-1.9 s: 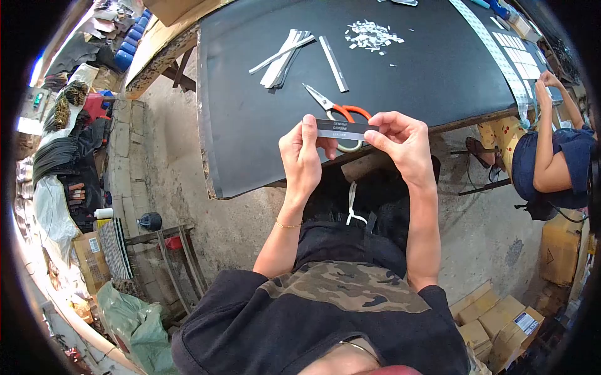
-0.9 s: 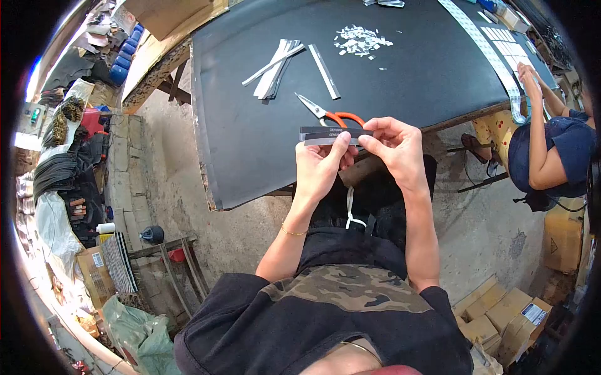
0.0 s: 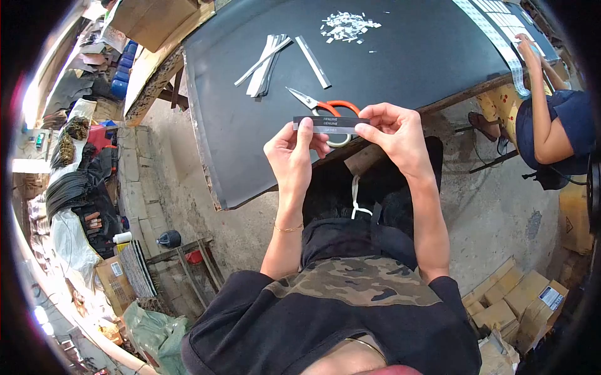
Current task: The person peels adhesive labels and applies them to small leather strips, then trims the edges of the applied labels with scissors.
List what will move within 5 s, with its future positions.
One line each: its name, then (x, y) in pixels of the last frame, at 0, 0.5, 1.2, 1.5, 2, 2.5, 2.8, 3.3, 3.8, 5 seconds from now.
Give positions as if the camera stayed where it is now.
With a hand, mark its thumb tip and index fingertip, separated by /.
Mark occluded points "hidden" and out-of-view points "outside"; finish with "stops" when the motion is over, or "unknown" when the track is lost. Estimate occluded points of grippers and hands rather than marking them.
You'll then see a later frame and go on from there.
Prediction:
bunch of black and grey printed label strips: (331, 125) (334, 124) (333, 124) (333, 125) (329, 125) (330, 127) (333, 140) (335, 202) (335, 149) (329, 139)
left hand: (307, 118)/(317, 128) (308, 120)/(321, 128) (318, 122)/(329, 132) (336, 125)/(342, 131) (331, 124)/(339, 131) (332, 125)/(340, 134) (336, 138)/(341, 141) (332, 200)/(340, 185) (340, 150)/(342, 148) (328, 134)/(345, 143)
right hand: (359, 129)/(360, 118) (361, 129)/(363, 117) (362, 128)/(363, 117) (362, 128)/(363, 117) (367, 135)/(363, 115) (373, 129)/(367, 118) (381, 141)/(377, 125) (398, 229)/(399, 191) (372, 151)/(369, 142) (370, 139)/(369, 128)

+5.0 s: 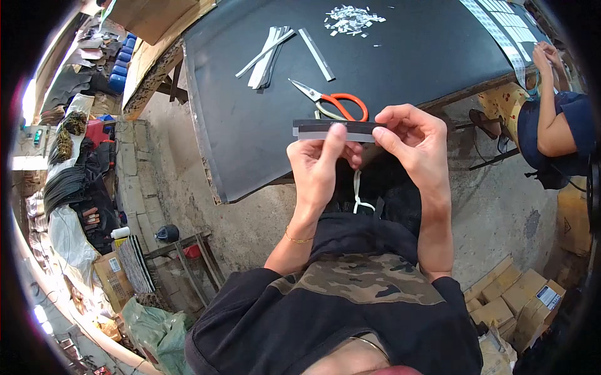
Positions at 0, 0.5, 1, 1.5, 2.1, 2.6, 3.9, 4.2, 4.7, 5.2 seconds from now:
bunch of black and grey printed label strips: (337, 130) (343, 128) (344, 127) (344, 129) (342, 130) (342, 131) stops
left hand: (337, 125)/(352, 135) (298, 123)/(311, 149) (295, 125)/(319, 135) (334, 123)/(348, 133) (332, 124)/(345, 136) unknown

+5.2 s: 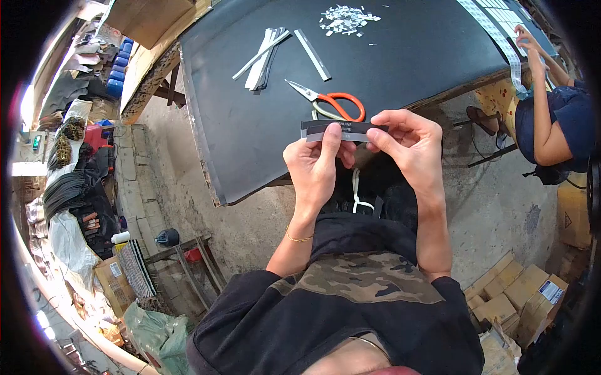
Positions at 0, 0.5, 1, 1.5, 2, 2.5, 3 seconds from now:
bunch of black and grey printed label strips: (343, 131) (341, 129) (335, 128) (344, 137) (360, 138) (351, 138) (341, 116)
left hand: (333, 124)/(347, 136) (341, 126)/(352, 135) (346, 127)/(353, 135) (355, 129)/(356, 150) (362, 132)/(367, 143) (363, 133)/(368, 142) (368, 113)/(370, 129)
right hand: (371, 133)/(371, 119) (371, 132)/(371, 119) (380, 146)/(382, 118) (390, 134)/(385, 124) (399, 157)/(393, 144) (393, 148)/(389, 138) (388, 123)/(384, 117)

